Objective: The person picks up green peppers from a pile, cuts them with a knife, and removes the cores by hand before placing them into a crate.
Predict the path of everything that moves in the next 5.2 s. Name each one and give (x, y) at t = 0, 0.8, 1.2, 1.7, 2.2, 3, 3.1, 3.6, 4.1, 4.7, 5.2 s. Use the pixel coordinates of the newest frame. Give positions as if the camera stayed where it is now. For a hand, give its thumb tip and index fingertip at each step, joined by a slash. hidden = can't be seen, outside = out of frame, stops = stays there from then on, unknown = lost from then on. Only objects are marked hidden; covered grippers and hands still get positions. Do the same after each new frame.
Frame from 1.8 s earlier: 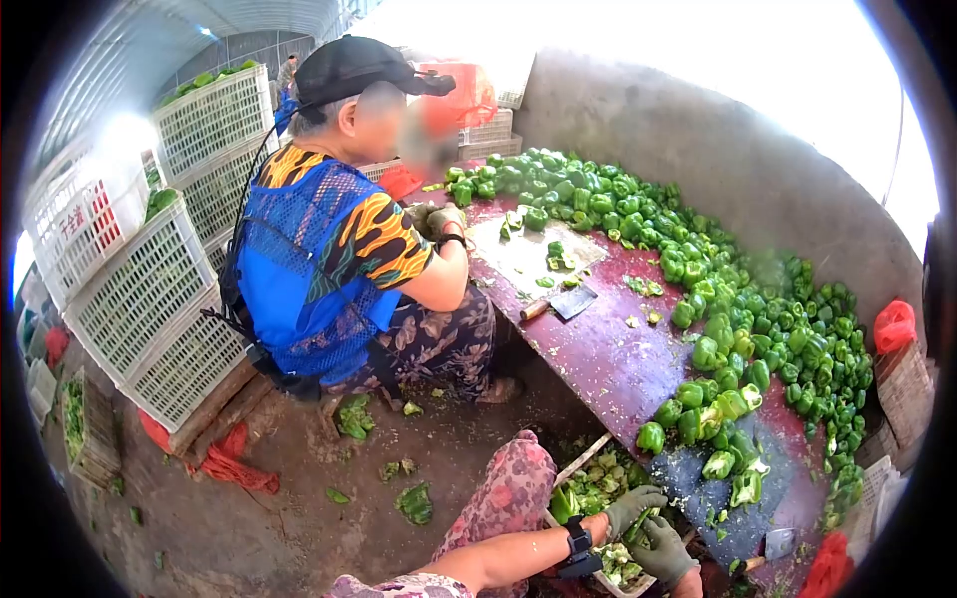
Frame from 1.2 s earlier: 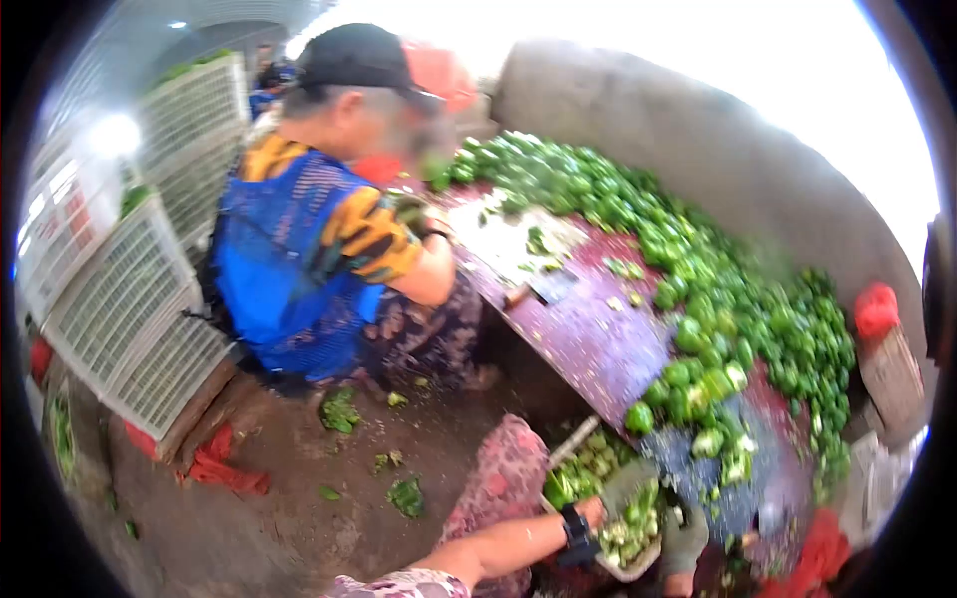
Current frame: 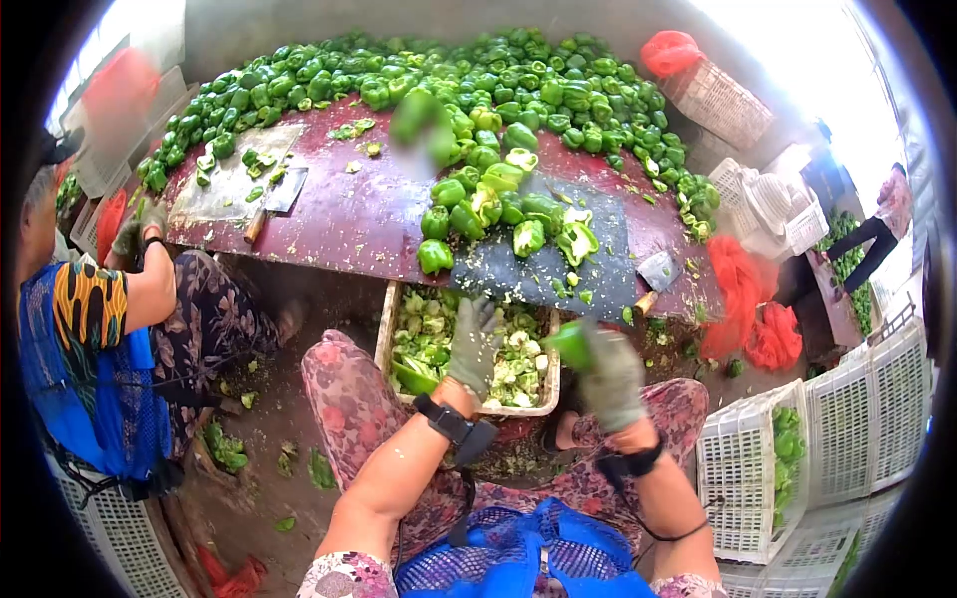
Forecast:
cut green pepper: (435, 257) (435, 257) (431, 258) (492, 312) (499, 312) (499, 319) (503, 321) (513, 320) (538, 312) (524, 324) (519, 356)
left hand: (461, 297)/(484, 297) (443, 323)/(442, 312) (442, 315)/(433, 300) (494, 321)/(481, 296) (504, 323)/(506, 308) (507, 321)/(508, 311) (508, 319)/(508, 313) (520, 329)/(522, 310) (470, 310)/(465, 302) (531, 338)/(528, 318) (533, 378)/(526, 366)
right hand: (590, 349)/(584, 322) (444, 282)/(442, 250) (428, 270)/(421, 247) (498, 288)/(482, 285) (492, 303)/(494, 292) (496, 304)/(491, 297) (510, 298)/(498, 295) (527, 298)/(504, 302) (558, 283)/(549, 278) (553, 308)/(540, 305) (521, 357)/(528, 352)

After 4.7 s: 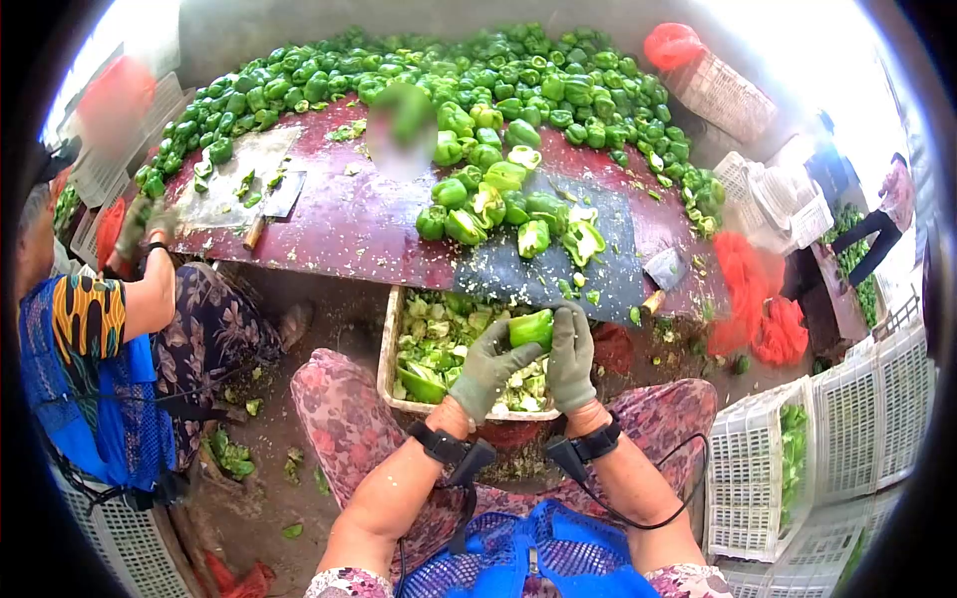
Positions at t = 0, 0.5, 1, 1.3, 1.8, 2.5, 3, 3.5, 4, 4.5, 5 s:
cut green pepper: (531, 330) (529, 363) (545, 361) (536, 346) (529, 398) (529, 395) (504, 345) (712, 343) hidden hidden hidden
cut green pepper: (532, 239) (532, 239) (532, 239) (532, 239) (532, 239) (532, 239) (532, 239) (532, 239) (532, 239) (530, 239) (486, 335)
left hand: (539, 346)/(535, 324) (541, 386)/(534, 373) (548, 360)/(537, 352) (542, 357)/(535, 342) (543, 387)/(548, 383) (550, 378)/(547, 375) (489, 319)/(494, 316) (499, 323)/(499, 317) (494, 331)/(493, 324) (498, 327)/(499, 324) (496, 335)/(480, 308)
right hand: (561, 314)/(547, 311) (529, 364)/(536, 358) (557, 312)/(550, 319) (543, 320)/(537, 317) (550, 370)/(544, 356) (539, 349)/(536, 349) (526, 344)/(513, 330) (649, 351)/(648, 340) (675, 307)/(672, 300) (533, 235)/(549, 229) (495, 342)/(501, 310)

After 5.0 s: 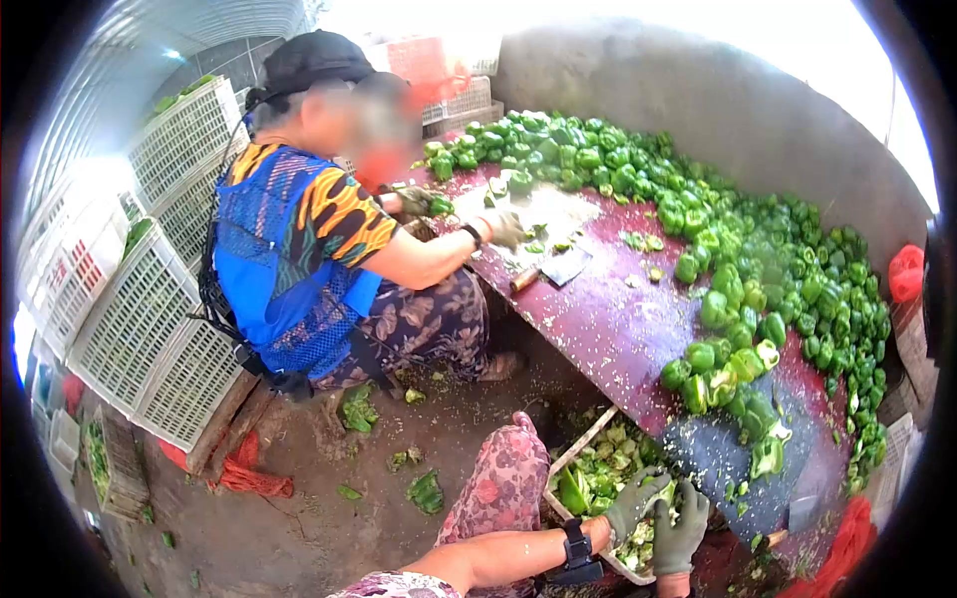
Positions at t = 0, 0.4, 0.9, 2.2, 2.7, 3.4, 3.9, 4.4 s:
cut green pepper: (659, 495) (656, 489) (654, 482) (691, 496) (670, 498) (667, 532) hidden hidden
left hand: (665, 499)/(669, 470) (672, 485)/(661, 472) (669, 479)/(653, 461) (655, 495)/(666, 483) (662, 467)/(678, 477) (659, 462)/(672, 469) (662, 539)/(654, 535) (668, 508)/(654, 495)
right hand: (663, 505)/(685, 484) (655, 514)/(664, 506) (649, 504)/(649, 491) (688, 500)/(695, 492) (665, 502)/(672, 486) (676, 552)/(694, 511) unknown

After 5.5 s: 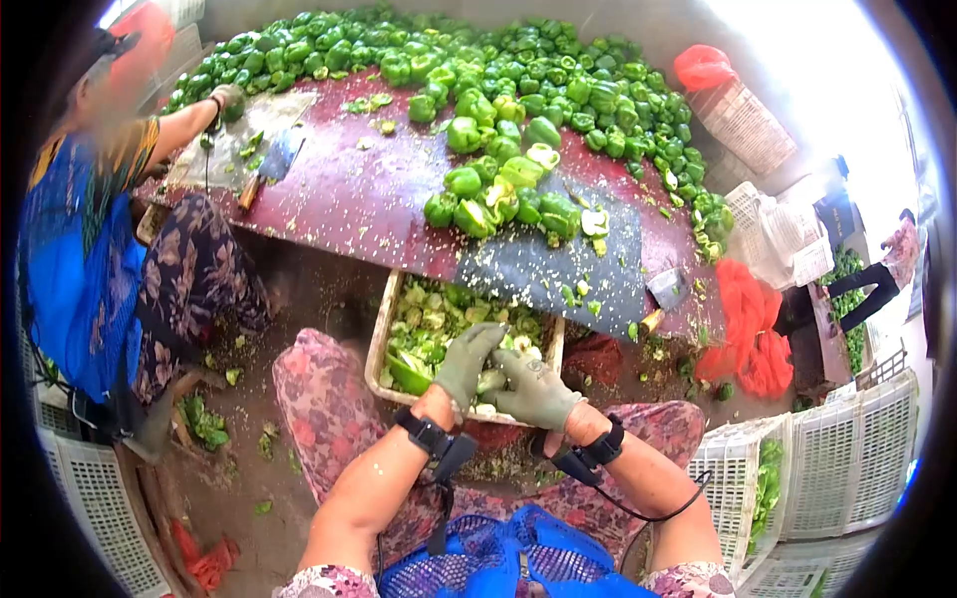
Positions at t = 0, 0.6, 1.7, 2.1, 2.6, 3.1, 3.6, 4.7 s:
cut green pepper: (490, 380) (471, 322) (565, 352) hidden hidden hidden hidden hidden
small green pepper piece: (594, 223) (594, 223) (594, 223) (594, 223) (594, 223) (593, 230) (508, 357) hidden
left hand: (499, 336)/(504, 328) (434, 298)/(454, 298) (439, 294)/(463, 291) (449, 303)/(460, 300) (473, 316)/(488, 320) (484, 313)/(500, 320) (501, 339)/(512, 333) (517, 354)/(534, 362)
right hand: (489, 393)/(494, 365) (523, 341)/(544, 322) (589, 344)/(572, 327) (773, 428)/(798, 418) (600, 249)/(608, 234) (590, 251)/(594, 243) (522, 378)/(511, 345) (517, 408)/(517, 391)

